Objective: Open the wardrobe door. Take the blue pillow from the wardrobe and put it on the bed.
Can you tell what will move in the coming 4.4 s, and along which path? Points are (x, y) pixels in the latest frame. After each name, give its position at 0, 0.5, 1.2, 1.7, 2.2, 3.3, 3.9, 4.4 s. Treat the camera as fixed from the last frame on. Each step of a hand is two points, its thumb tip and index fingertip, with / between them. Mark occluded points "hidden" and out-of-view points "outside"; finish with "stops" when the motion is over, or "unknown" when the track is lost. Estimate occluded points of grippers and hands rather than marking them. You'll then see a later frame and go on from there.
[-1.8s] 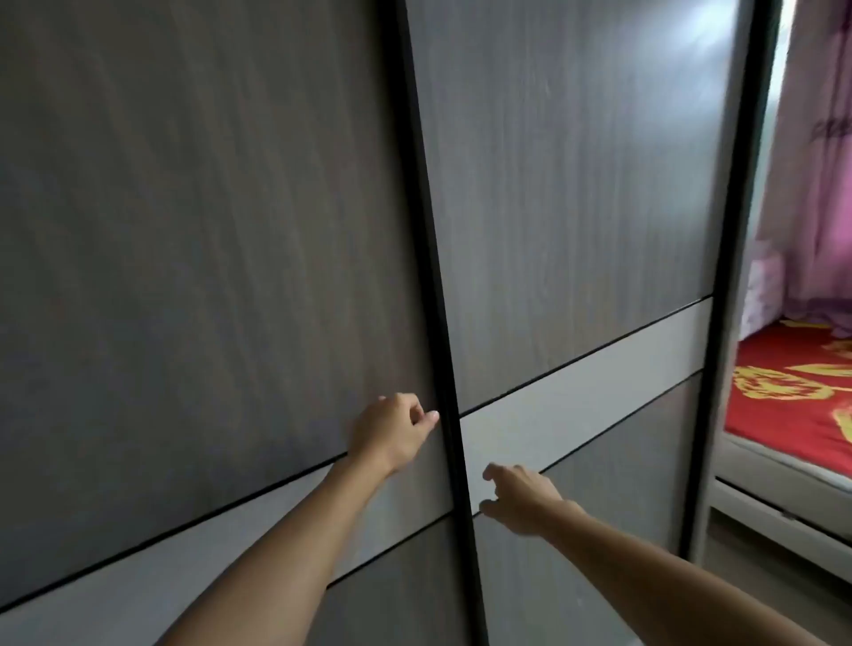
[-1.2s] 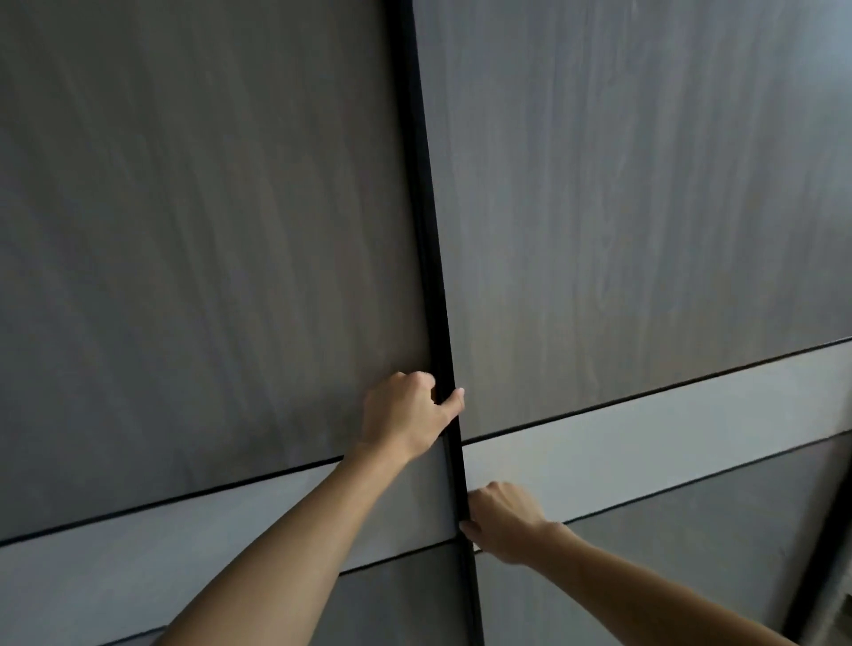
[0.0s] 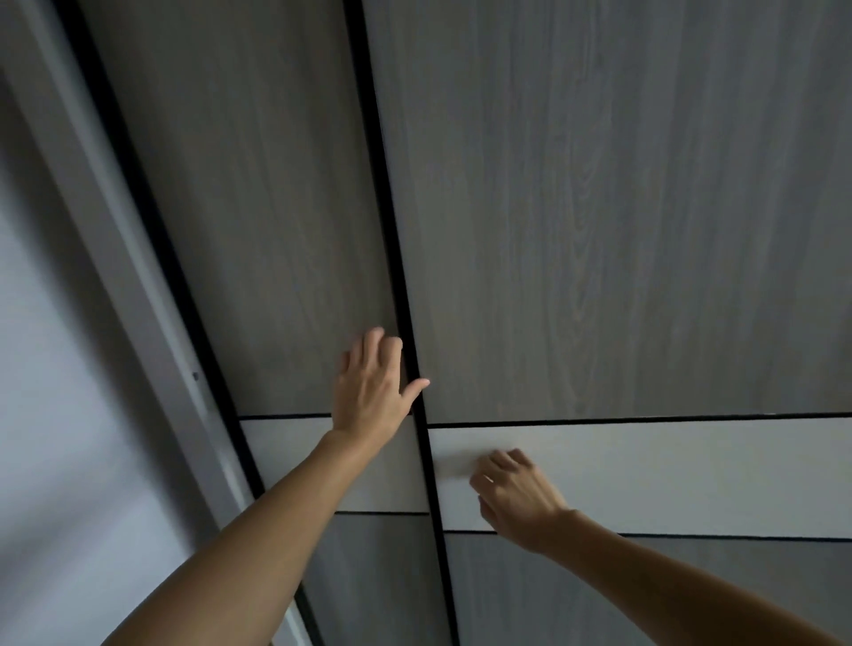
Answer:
gray sliding wardrobe door with white stripe: (632, 313) (521, 300) (465, 314) (488, 341) stops
blue pillow: hidden hidden hidden hidden (807, 589) (807, 589) (820, 600) (841, 606)
left hand: (422, 384)/(390, 356) (292, 393)/(277, 345) (207, 410)/(193, 388) (366, 468)/(360, 466) (837, 602)/(803, 595) outside/(838, 561) (799, 595)/(761, 562) (799, 597)/(769, 571)
right hand: (491, 514)/(488, 502) (451, 498)/(421, 465) (381, 492)/(349, 462) (541, 569)/(528, 540) outside outside (791, 517)/(791, 501) (796, 517)/(803, 506)

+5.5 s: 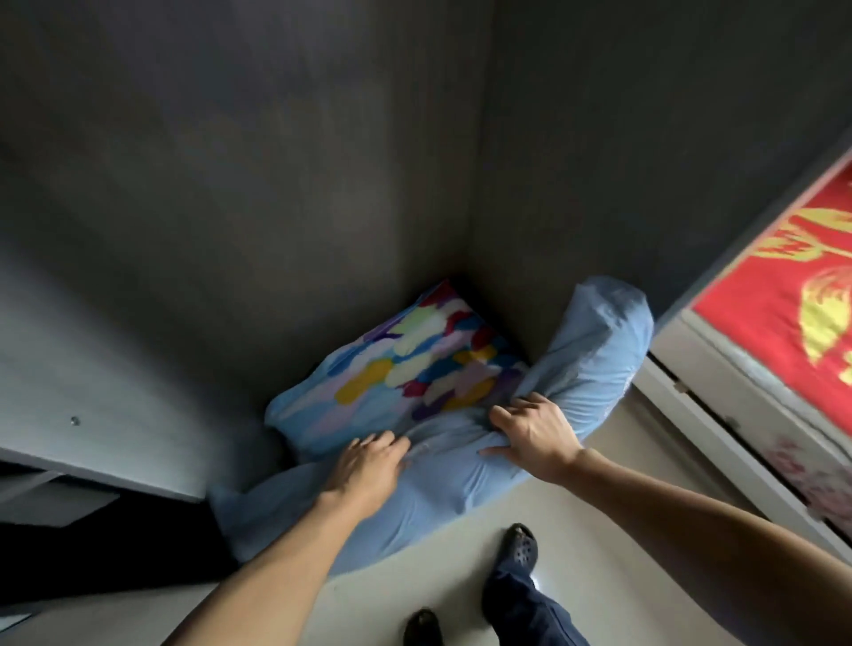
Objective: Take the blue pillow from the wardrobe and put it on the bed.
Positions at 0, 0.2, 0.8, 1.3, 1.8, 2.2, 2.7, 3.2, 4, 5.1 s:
blue pillow: (446, 469) (471, 485) (730, 535) outside outside outside (849, 167) (850, 126) outside outside
left hand: (406, 457)/(399, 455) (439, 475)/(436, 467) (749, 445)/(715, 442) outside outside outside outside/(844, 125) outside/(849, 86) outside outside/(837, 101)
right hand: (480, 458)/(508, 430) (540, 463)/(573, 435) (846, 498)/outside outside outside outside outside outside outside outside

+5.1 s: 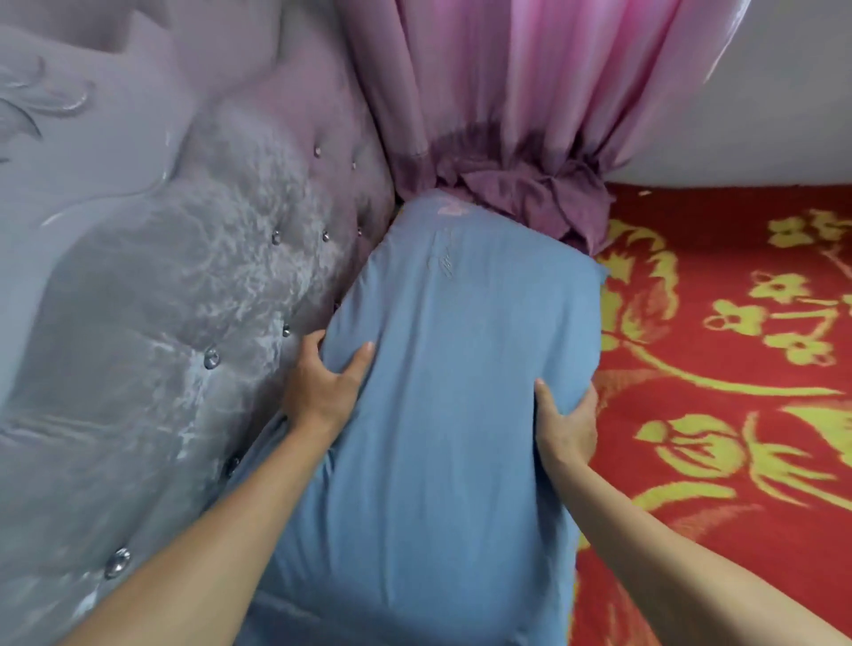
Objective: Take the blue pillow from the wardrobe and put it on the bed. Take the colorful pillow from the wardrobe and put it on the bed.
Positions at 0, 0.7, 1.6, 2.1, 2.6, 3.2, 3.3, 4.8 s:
blue pillow: (446, 420) (456, 362) (449, 421) stops
left hand: (370, 344)/(335, 337) (401, 413)/(382, 384) outside outside unknown
right hand: (542, 381)/(586, 379) (489, 425)/(515, 392) outside outside unknown

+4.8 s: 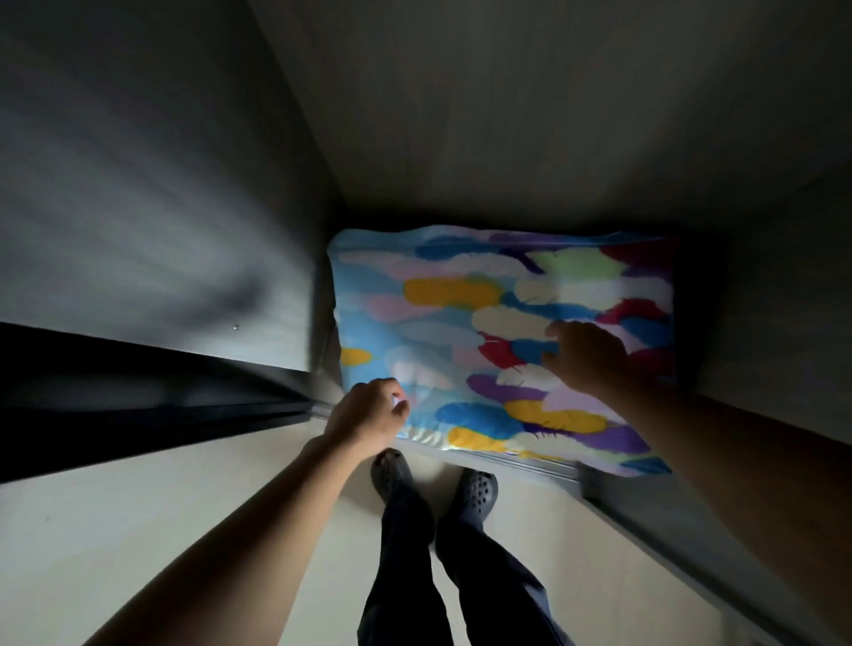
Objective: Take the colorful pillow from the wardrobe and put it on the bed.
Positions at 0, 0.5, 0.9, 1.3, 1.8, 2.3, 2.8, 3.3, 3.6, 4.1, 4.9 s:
colorful feather-patterned pillow: (503, 344) (499, 328) (506, 335) (513, 354) (471, 485) outside outside hidden hidden hidden outside
left hand: (404, 402)/(402, 400) (420, 302)/(413, 268) (434, 300)/(432, 247) (437, 321)/(431, 269) (385, 471)/(388, 429) outside unknown

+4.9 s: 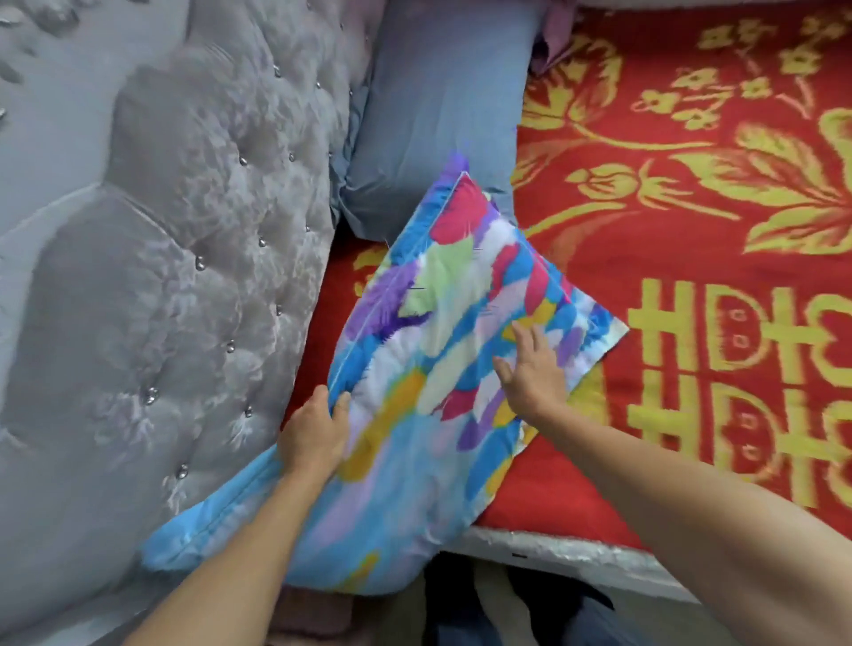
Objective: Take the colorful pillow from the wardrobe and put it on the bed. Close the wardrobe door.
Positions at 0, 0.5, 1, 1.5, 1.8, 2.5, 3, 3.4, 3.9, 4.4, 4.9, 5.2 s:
colorful feather-patterned pillow: (413, 400) (407, 405) (396, 367) (408, 360) (413, 366) stops
left hand: (341, 394)/(327, 408) (322, 364)/(310, 377) (292, 348)/(290, 367) (340, 408)/(328, 373) (328, 453)/(325, 442) outside outside unknown
right hand: (496, 359)/(517, 326) (487, 397)/(512, 419) (466, 309)/(495, 308) (453, 392)/(474, 359) (444, 439)/(453, 410) (507, 612)/(490, 570) outside outside unknown

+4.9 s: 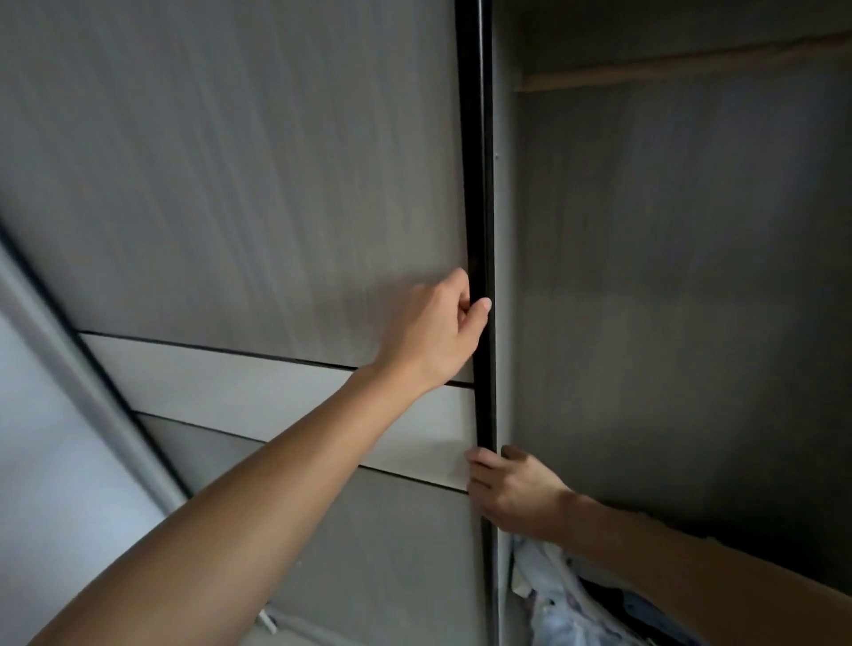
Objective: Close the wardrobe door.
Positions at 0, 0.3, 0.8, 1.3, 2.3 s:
gray sliding wardrobe door with white stripe: (273, 293) (280, 289) (350, 290) (503, 262) (778, 285)
left hand: (484, 297)/(461, 313) (501, 296)/(475, 311) (647, 311)/(617, 315) (673, 326)/(666, 323) outside
right hand: (487, 504)/(490, 500) (499, 506)/(503, 504) (595, 534)/(605, 536) (751, 564)/(752, 560) outside

